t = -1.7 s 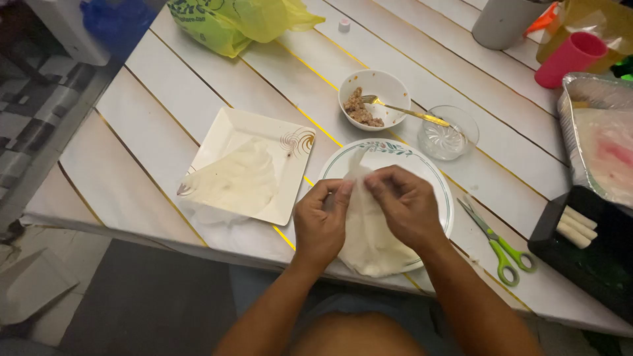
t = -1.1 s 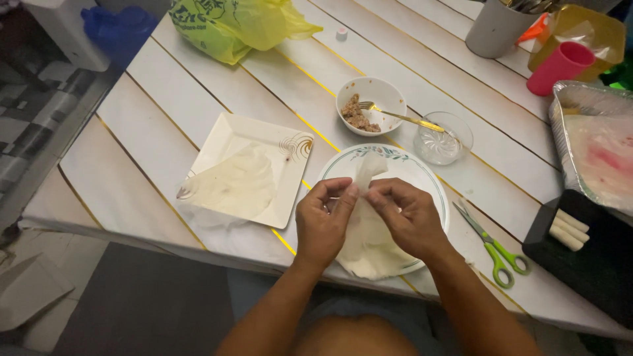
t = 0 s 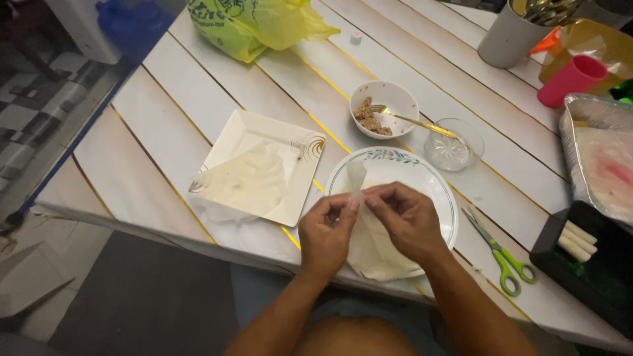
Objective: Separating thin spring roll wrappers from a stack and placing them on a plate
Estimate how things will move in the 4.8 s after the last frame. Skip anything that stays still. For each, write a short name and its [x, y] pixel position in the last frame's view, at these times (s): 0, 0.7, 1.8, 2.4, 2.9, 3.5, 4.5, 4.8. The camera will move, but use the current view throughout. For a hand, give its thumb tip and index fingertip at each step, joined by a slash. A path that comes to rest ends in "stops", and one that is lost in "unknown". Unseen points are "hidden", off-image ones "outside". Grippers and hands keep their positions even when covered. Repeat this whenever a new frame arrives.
thin translucent spring roll wrapper: [358, 208] [365, 186] [353, 203] [340, 204] [342, 218] [346, 218] [381, 215] [375, 209]
thin translucent spring roll wrapper: [365, 210] [379, 188] [365, 203] [347, 206] [351, 219] [354, 220] [394, 203] [387, 202]
left hand: [355, 201]/[354, 200] [376, 209]/[349, 188] [344, 210]/[344, 216] [361, 225]/[351, 223] [354, 241]/[345, 229] [334, 204]/[333, 206] [387, 216]/[382, 217] [374, 219]/[372, 215]
right hand: [367, 199]/[367, 198] [381, 206]/[385, 208] [378, 192]/[385, 197] [367, 207]/[369, 208] [371, 205]/[373, 211] [368, 214]/[370, 215] [392, 199]/[415, 178] [387, 190]/[394, 186]

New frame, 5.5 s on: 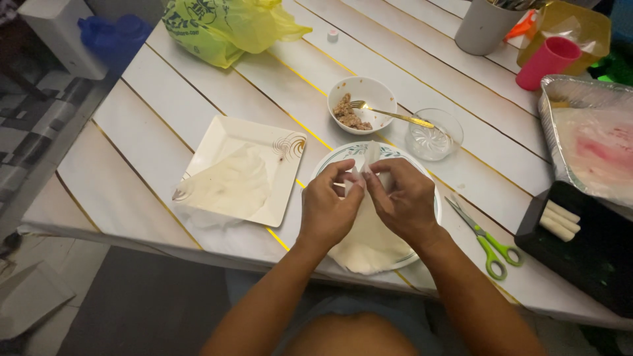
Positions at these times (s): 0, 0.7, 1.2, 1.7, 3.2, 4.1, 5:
left hand: [360, 184]/[353, 164] [349, 174]/[351, 177] [353, 172]/[354, 179] [343, 174]/[342, 190] [349, 175]/[348, 191] [360, 179]/[349, 188] [365, 180]/[360, 190]
right hand: [369, 172]/[373, 170] [374, 175]/[373, 173] [360, 179]/[369, 173] [369, 174]/[369, 180] [377, 168]/[378, 182] [380, 168]/[379, 181] [388, 173]/[387, 184]

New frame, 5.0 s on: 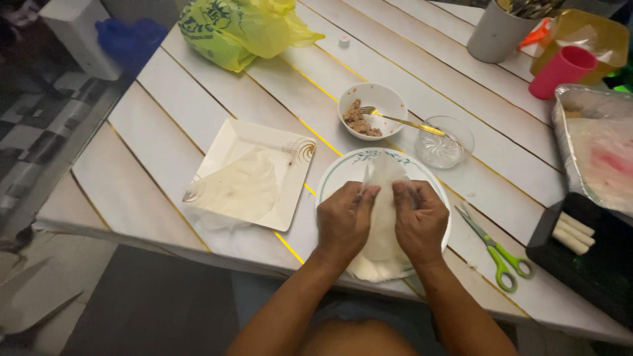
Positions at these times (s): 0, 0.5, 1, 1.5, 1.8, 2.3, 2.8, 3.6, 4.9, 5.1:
thin translucent spring roll wrapper: [375, 206] [366, 205] [360, 205] [372, 210] [373, 210] [374, 209] [365, 203] [365, 198] [361, 194] [360, 194]
left hand: [375, 187]/[369, 197] [357, 186]/[351, 202] [348, 185]/[344, 202] [378, 177]/[364, 184] [372, 172]/[368, 185] [371, 177]/[368, 190] [351, 175]/[351, 191] [358, 179]/[351, 187] [345, 182]/[347, 183] [347, 179]/[345, 183]
right hand: [398, 180]/[397, 192] [396, 182]/[395, 193] [401, 182]/[399, 192] [383, 194]/[386, 202] [410, 182]/[408, 187] [401, 180]/[399, 195] [408, 178]/[406, 196] [407, 176]/[405, 192] stops

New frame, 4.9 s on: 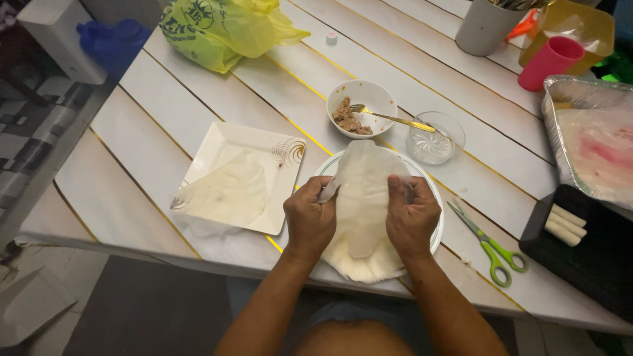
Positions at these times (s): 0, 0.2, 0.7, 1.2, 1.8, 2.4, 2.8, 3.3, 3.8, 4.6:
thin translucent spring roll wrapper: [351, 196] [350, 196] [345, 200] [347, 196] [370, 210] [356, 206] [352, 205] [345, 201] [358, 200] [355, 197]
thin translucent spring roll wrapper: [374, 198] [374, 200] [376, 203] [374, 199] [392, 205] [389, 204] [389, 203] [382, 203] [393, 203] [386, 198]
left hand: [334, 184]/[336, 185] [336, 180]/[334, 185] [328, 179]/[326, 188] [352, 178]/[335, 180] [374, 181]/[370, 190] [340, 175]/[341, 190] [333, 174]/[334, 192] [332, 172]/[333, 186] [364, 167]/[354, 171] [338, 167]/[337, 181]
right hand: [394, 176]/[396, 189] [394, 176]/[395, 190] [397, 178]/[398, 192] [382, 186]/[385, 194] [393, 181]/[401, 185] [405, 175]/[408, 189] [410, 173]/[410, 190] [401, 176]/[404, 185] [412, 174]/[414, 180] [407, 176]/[409, 182]

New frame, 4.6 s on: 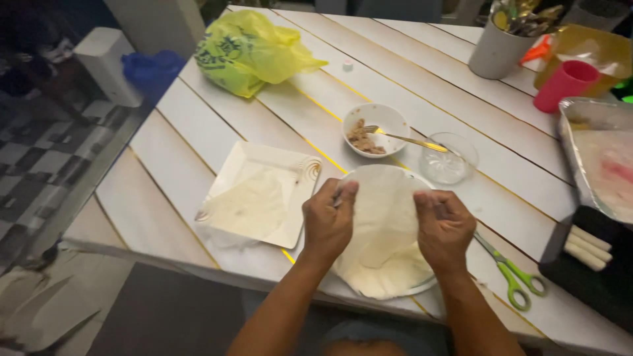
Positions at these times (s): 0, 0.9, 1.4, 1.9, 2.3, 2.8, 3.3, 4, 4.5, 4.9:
thin translucent spring roll wrapper: [368, 213] [357, 209] [352, 209] [350, 207] [349, 208] [345, 207] [341, 205] [332, 216] [306, 223] [242, 265]
thin translucent spring roll wrapper: [399, 215] [401, 209] [402, 209] [401, 209] [401, 211] [401, 212] [402, 212] [407, 216] [419, 225] [409, 222]
left hand: [352, 184]/[351, 197] [331, 180]/[334, 200] [322, 179]/[327, 197] [318, 178]/[322, 195] [314, 180]/[320, 195] [309, 181]/[316, 194] [300, 182]/[309, 195] [290, 193]/[295, 200] [264, 192]/[276, 198] [231, 244]/[223, 259]
right hand: [419, 193]/[420, 199] [431, 185]/[429, 196] [435, 184]/[434, 195] [437, 184]/[435, 197] [438, 184]/[437, 195] [440, 183]/[439, 195] [443, 183]/[442, 194] [455, 184]/[453, 195] [456, 179]/[457, 189] [386, 195]/[386, 191]

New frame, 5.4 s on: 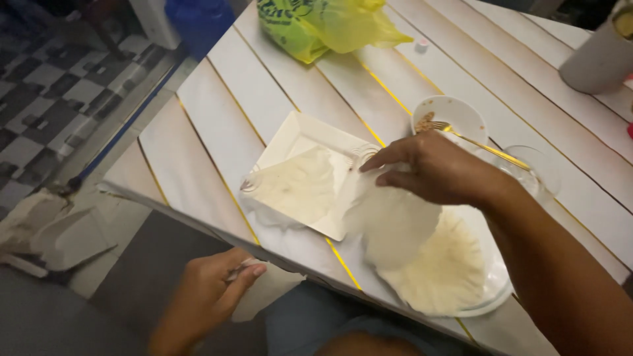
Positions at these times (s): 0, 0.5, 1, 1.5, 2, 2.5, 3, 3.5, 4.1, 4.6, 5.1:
thin translucent spring roll wrapper: [265, 289] [246, 271] [275, 225] [399, 206] [458, 246] [463, 246] [461, 242] [458, 236] [460, 236] [457, 233] [454, 228]
thin translucent spring roll wrapper: [391, 222] [378, 198] [424, 236] [449, 261] [519, 289] [511, 284] [510, 283] [499, 278] [495, 276] [488, 271] [480, 266]
triangular cream spring roll wrapper: [299, 186] [299, 186] [299, 186] [299, 186] [299, 186] [296, 188] [299, 184] [302, 183] [300, 183] [300, 183] [311, 182]
left hand: [261, 269]/[249, 280] [249, 246]/[239, 245] [277, 191]/[263, 196] [389, 198]/[385, 161] [265, 206]/[263, 179] [244, 184]/[260, 171] [256, 175]/[258, 173] [251, 169]/[271, 144] [269, 182]/[273, 156] [263, 188]/[262, 175] [290, 191]/[278, 174]
right hand: [378, 181]/[363, 169] [372, 164]/[368, 162] [401, 220]/[386, 177] [435, 208]/[451, 217] [497, 221]/[493, 220] [502, 223]/[490, 223] [501, 218]/[488, 220] [502, 219]/[490, 218] [498, 219]/[489, 220] [499, 219]/[487, 220] [489, 217]/[479, 217]

